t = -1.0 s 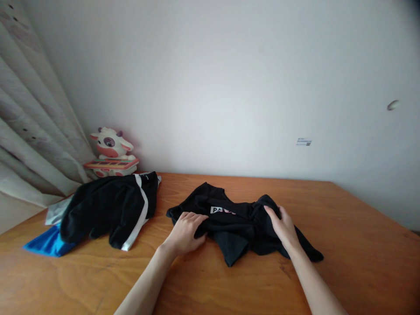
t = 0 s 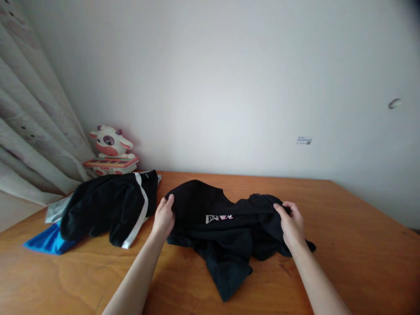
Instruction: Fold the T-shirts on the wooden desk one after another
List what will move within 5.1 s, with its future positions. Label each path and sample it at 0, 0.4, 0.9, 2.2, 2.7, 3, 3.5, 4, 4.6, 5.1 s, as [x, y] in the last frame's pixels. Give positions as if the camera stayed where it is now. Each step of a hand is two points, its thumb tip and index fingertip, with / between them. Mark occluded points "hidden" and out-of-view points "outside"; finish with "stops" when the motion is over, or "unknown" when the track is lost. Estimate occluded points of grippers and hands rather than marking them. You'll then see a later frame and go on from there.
black T-shirt with pink and white logo: [230, 232] [228, 234] [227, 234] [233, 236] [223, 250] [223, 250] [220, 247] [222, 250] [225, 255] [219, 245]
right hand: [275, 204]/[280, 206] [277, 212]/[270, 204] [265, 207]/[265, 206] [254, 215]/[264, 216] [267, 204]/[266, 203] [256, 210]/[257, 215] [269, 204]/[265, 200] [270, 202]/[267, 206] [297, 212]/[291, 215] [254, 210]/[253, 211]

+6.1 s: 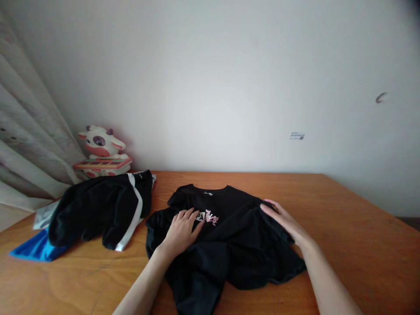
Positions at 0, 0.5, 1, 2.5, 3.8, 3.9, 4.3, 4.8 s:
black T-shirt with pink and white logo: [219, 242] [219, 244] [218, 243] [211, 239] [216, 242] [217, 243] [219, 242] [219, 256]
left hand: [202, 222]/[200, 212] [204, 222]/[202, 214] [205, 223]/[203, 212] [209, 211]/[209, 203] [165, 313]/[186, 259] [161, 305]/[184, 254] [144, 287]/[173, 253] unknown
right hand: [264, 207]/[264, 200] [297, 197]/[288, 196] [250, 214]/[253, 209] [224, 211]/[230, 203] [233, 216]/[236, 216] [237, 234]/[236, 227] [264, 299]/[260, 296] [302, 270]/[297, 286]

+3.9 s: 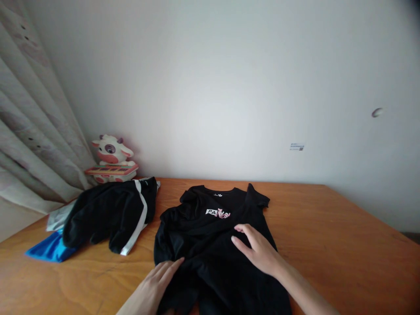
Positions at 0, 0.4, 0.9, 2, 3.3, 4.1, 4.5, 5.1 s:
black T-shirt with pink and white logo: [217, 250] [219, 250] [218, 264] [221, 259] [217, 259] [214, 251] [215, 249] [215, 255]
left hand: [162, 310]/[185, 260] [146, 291]/[174, 259] unknown
right hand: [236, 243]/[235, 236] [261, 308]/[258, 306] [298, 280]/[294, 297] [240, 252]/[245, 255] [245, 205]/[246, 204] [243, 198]/[244, 195] [245, 200]/[245, 196] [239, 209]/[244, 203]

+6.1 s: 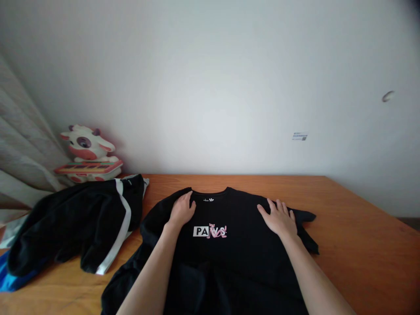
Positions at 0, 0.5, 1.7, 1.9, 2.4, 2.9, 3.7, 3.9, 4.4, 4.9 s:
black T-shirt with pink and white logo: [215, 257] [214, 256] [219, 260] [222, 259] [221, 257] [231, 255] [234, 253] [234, 253] [232, 254] [228, 254]
left hand: [192, 201]/[191, 192] [194, 200]/[186, 193] [251, 237]/[248, 218] [246, 231]/[241, 213] [244, 227]/[237, 208] [259, 224]/[249, 206] [234, 195]/[235, 190] [222, 191]/[229, 191] [220, 238]/[218, 220] [158, 216]/[154, 222]
right hand: [260, 205]/[270, 200] [287, 207]/[286, 204] [261, 224]/[262, 213] [254, 217]/[263, 208] [281, 208]/[285, 205] [296, 204]/[297, 207] [236, 194]/[234, 195] [231, 199]/[229, 199] [231, 199]/[229, 199] [230, 201]/[229, 202]

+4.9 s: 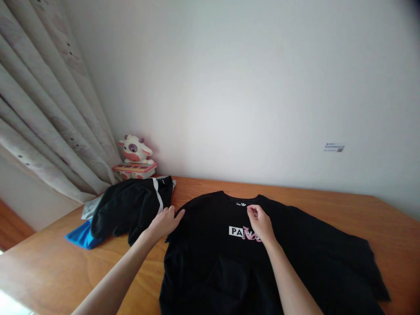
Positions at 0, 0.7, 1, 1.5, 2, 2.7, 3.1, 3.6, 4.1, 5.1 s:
left hand: [184, 212]/[180, 218] [184, 219]/[174, 220] [174, 198]/[172, 197] [214, 219]/[211, 210] [228, 230]/[218, 213] [213, 216]/[211, 211] [179, 210]/[177, 207] [186, 206]/[188, 204] [198, 204]/[197, 197] [176, 231]/[180, 225]
right hand: [249, 209]/[248, 210] [249, 210]/[247, 210] [248, 210]/[247, 210] [248, 211]/[247, 211] [254, 214]/[252, 213] [268, 219]/[267, 218] stops

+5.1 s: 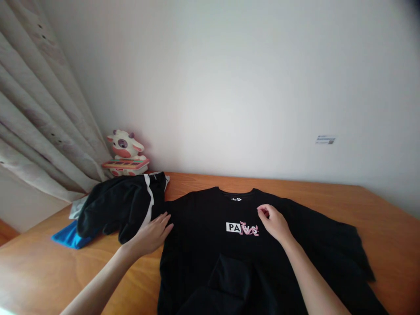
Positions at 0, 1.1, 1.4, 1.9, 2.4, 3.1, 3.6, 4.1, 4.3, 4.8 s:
black T-shirt with pink and white logo: [240, 255] [242, 252] [241, 250] [243, 246] [244, 245] [248, 245] [250, 248] [250, 251] [249, 257] [249, 259]
left hand: [169, 226]/[174, 220] [211, 206]/[208, 196] [210, 199]/[206, 191] [213, 193]/[210, 186] [213, 195]/[215, 196] [231, 256]/[230, 228] [231, 260]/[240, 248] [189, 235]/[189, 238] [170, 265]/[161, 278] [172, 205]/[163, 201]
right hand: [261, 211]/[259, 211] [267, 204]/[277, 200] [268, 202]/[280, 199] [269, 198]/[281, 195] [274, 202]/[279, 200] [276, 239]/[274, 228] [275, 259]/[272, 245] [299, 289]/[279, 265] outside/[283, 290] [207, 238]/[209, 240]

